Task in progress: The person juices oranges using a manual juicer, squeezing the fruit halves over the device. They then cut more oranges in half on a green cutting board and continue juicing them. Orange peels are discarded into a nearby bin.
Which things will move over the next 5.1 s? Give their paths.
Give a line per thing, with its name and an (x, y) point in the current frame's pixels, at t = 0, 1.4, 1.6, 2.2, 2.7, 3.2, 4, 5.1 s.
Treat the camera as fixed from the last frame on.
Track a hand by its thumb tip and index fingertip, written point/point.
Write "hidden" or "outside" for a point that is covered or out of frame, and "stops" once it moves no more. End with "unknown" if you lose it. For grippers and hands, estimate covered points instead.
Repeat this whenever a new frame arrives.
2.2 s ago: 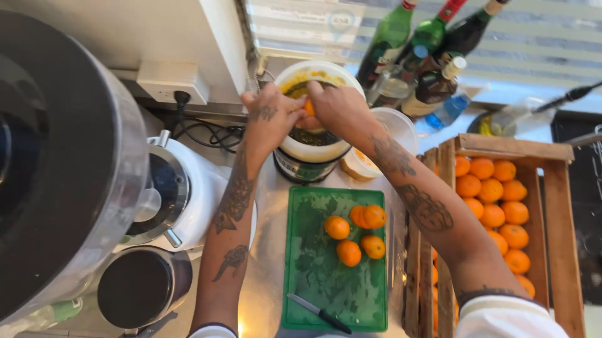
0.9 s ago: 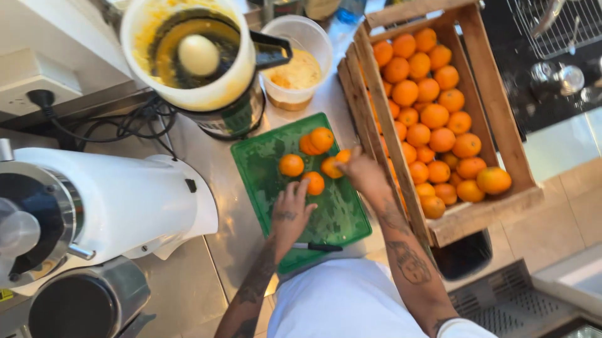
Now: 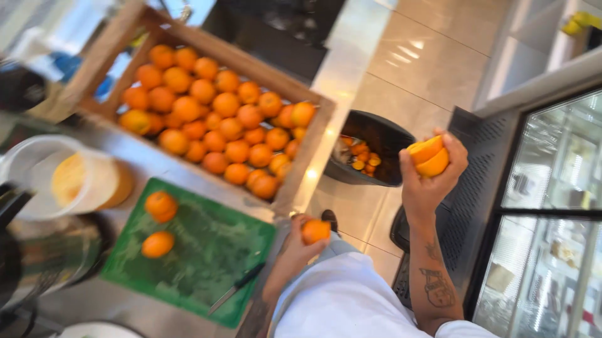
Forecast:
orange peel half: (316, 231) hidden hidden (148, 316) (148, 308) hidden hidden hidden
orange peel half: (157, 244) hidden hidden (153, 314) (145, 304) (386, 150) hidden hidden
stack of orange peels: (161, 206) hidden hidden (162, 212) (172, 221) (489, 141) hidden hidden
right hand: (407, 151)/(446, 139) (282, 281)/(277, 265) (236, 292)/(228, 279) (143, 253)/(110, 229) (140, 251)/(127, 242) (472, 132)/(489, 125) (283, 132)/(279, 104) (105, 140)/(72, 124)

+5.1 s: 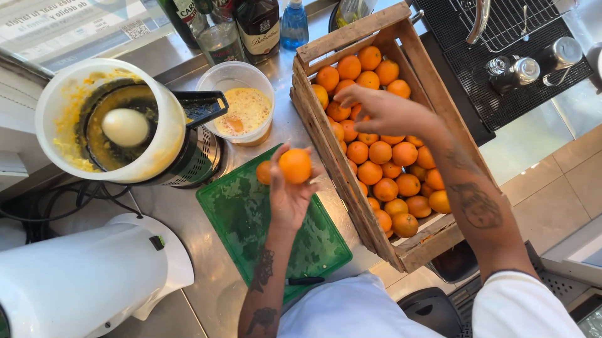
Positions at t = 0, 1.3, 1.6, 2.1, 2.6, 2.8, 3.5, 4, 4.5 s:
orange: (294, 166) (279, 145) (282, 108) stops
orange: hidden (329, 76) (346, 72) (260, 196) (242, 182) stops
orange: hidden hidden hidden (364, 87) (276, 183) (277, 175) (281, 154) stops
orange: hidden hidden hidden hidden (368, 75) (297, 171) (282, 130) stops
orange: hidden hidden hidden hidden (372, 112) (325, 194) (298, 141) stops
orange: hidden hidden hidden hidden hidden hidden (350, 92) (303, 186) (306, 177)
orange: hidden hidden hidden hidden hidden hidden hidden (370, 59) (323, 163)
left hand: (273, 169)/(279, 147) (305, 176)/(293, 156) (288, 193)/(271, 165) (272, 196)/(246, 181) (274, 201)/(247, 180) (276, 195)/(299, 162) (291, 141)/(288, 130) (311, 189)/(303, 179) (301, 201)/(280, 167)
right hand: (355, 130)/(336, 100) (329, 87)/(321, 72) (334, 98)/(347, 63) (366, 114)/(368, 80) (359, 93)/(369, 64) (313, 171)/(311, 130) (346, 108)/(348, 76) (368, 71)/(362, 50) (316, 177)/(325, 134)

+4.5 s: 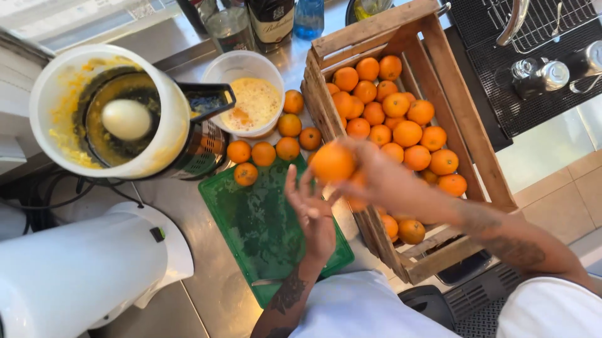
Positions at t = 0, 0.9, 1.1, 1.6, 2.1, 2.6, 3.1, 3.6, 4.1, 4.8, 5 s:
black-handled knife: (273, 281) (273, 281) (273, 281) (273, 281) (273, 281) (273, 281) (285, 287) (292, 281) (293, 281) (304, 258) (295, 228)
orange: (313, 175) (319, 159) stops
orange: (333, 163) (300, 182) stops
orange: (356, 192) (331, 189) stops
orange: (396, 104) (391, 109) (394, 109) (395, 107) (392, 107) (315, 199) (277, 180) stops
orange: hidden (405, 135) (405, 135) (410, 133) (405, 131) (320, 249) (281, 201) (339, 219) stops
orange: hidden hidden hidden hidden hidden hidden hidden (282, 214) (241, 270) (268, 246) (270, 247)
left hand: (311, 213)/(290, 171) (304, 196)/(285, 183) (312, 202)/(294, 187) (297, 217)/(286, 203) (304, 205)/(301, 191) (269, 253)/(300, 215) (279, 215)/(269, 201) (288, 225)/(279, 205) (238, 277)/(230, 259) (275, 256)/(260, 239) (272, 257)/(260, 241)
right hand: (328, 186)/(340, 138) (409, 153)/(390, 128) (413, 152)/(395, 124) (412, 151)/(393, 124) (407, 148)/(395, 125) (311, 281)/(310, 226) (293, 288)/(297, 272) (286, 313)/(292, 285) (294, 291)/(292, 285) (313, 250)/(311, 236) (302, 246)/(312, 241)

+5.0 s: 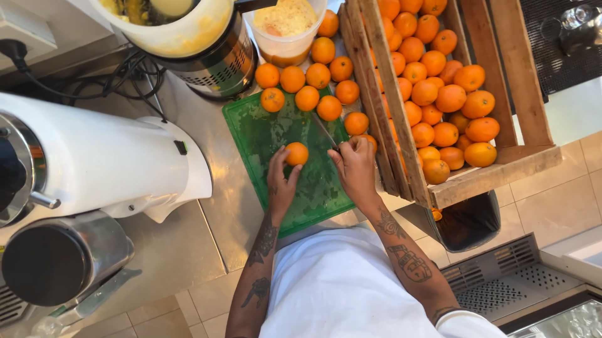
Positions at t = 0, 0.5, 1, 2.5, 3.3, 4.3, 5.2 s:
black-handled knife: (325, 133) (308, 160) (308, 159) (290, 157) (310, 165) (278, 153) (292, 165)
orange: (267, 75) (267, 75) (267, 75) (267, 75) (267, 75) (274, 150) (278, 149)
orange: (273, 100) (273, 100) (273, 100) (278, 145) hidden hidden hidden
left hand: (298, 165)/(287, 147) (301, 163)/(287, 150) (301, 163)/(289, 150) (274, 152)/(265, 143) (268, 96)/(268, 82) (273, 163)/(257, 148) (274, 156)/(262, 148)
right hand: (330, 153)/(340, 151) (317, 177)/(329, 182) (320, 174)/(322, 176) (296, 170)/(304, 172) (321, 184)/(329, 187) (289, 173)/(299, 177) (306, 182)/(307, 182)

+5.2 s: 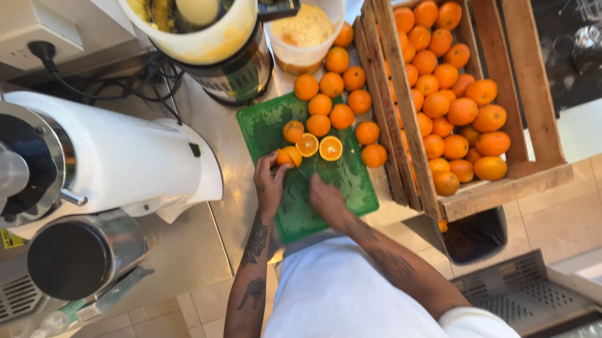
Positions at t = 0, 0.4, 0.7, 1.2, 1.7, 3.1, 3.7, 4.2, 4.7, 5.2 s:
black-handled knife: (303, 174) (341, 194) (356, 189) (362, 189) hidden (307, 181) (336, 193) (296, 186) (303, 195) (304, 193)
orange: (306, 87) (306, 87) (306, 87) (306, 87) (306, 87) (306, 87) (305, 86) (287, 180) stops
orange: (319, 105) (319, 105) (319, 105) (325, 106) (279, 179) (297, 169) hidden hidden hidden hidden
left hand: (287, 164)/(275, 156) (335, 135)/(315, 119) (330, 143)/(306, 116) (330, 111)/(322, 93) (291, 190)/(268, 177) (292, 176)/(283, 171) (315, 89)/(294, 79) (299, 191)/(273, 177) (292, 193)/(277, 184) (291, 189)/(278, 184)
right hand: (317, 191)/(317, 190) (353, 214)/(358, 217) (367, 207)/(373, 211) (373, 208)/(378, 212) (315, 186)/(322, 186) (313, 202)/(318, 202) (348, 211)/(354, 217) (310, 204)/(319, 206) stops

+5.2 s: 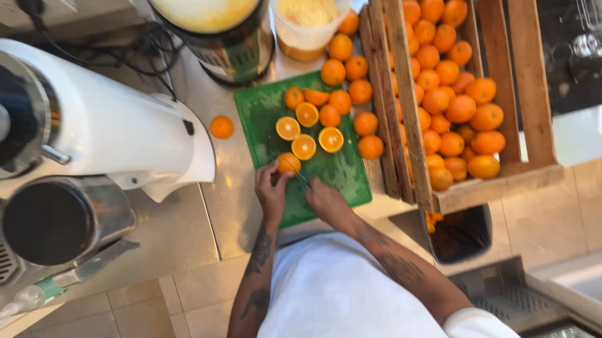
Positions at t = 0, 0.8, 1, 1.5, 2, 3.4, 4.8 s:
black-handled knife: (301, 177) (364, 195) (387, 190) (338, 186) (329, 174) (323, 192) (327, 205)
orange: (288, 164) (279, 155) (279, 155) (279, 155) (279, 155) (279, 155) hidden
orange: (365, 123) (365, 123) (365, 123) (365, 123) (365, 123) (297, 183) hidden
orange: (371, 146) (375, 145) (371, 150) (329, 172) (328, 176) (325, 157) (325, 157)
left hand: (289, 170)/(276, 165) (375, 161)/(376, 135) (376, 164)/(376, 138) (334, 184)/(324, 170) (333, 187)/(325, 173) (303, 194)/(289, 178) (301, 176)/(293, 164)
right hand: (307, 190)/(316, 192) (373, 216)/(376, 217) (393, 216)/(394, 219) (346, 205)/(353, 208) (341, 199)/(346, 202) (335, 210)/(341, 213) (335, 219)/(342, 220)

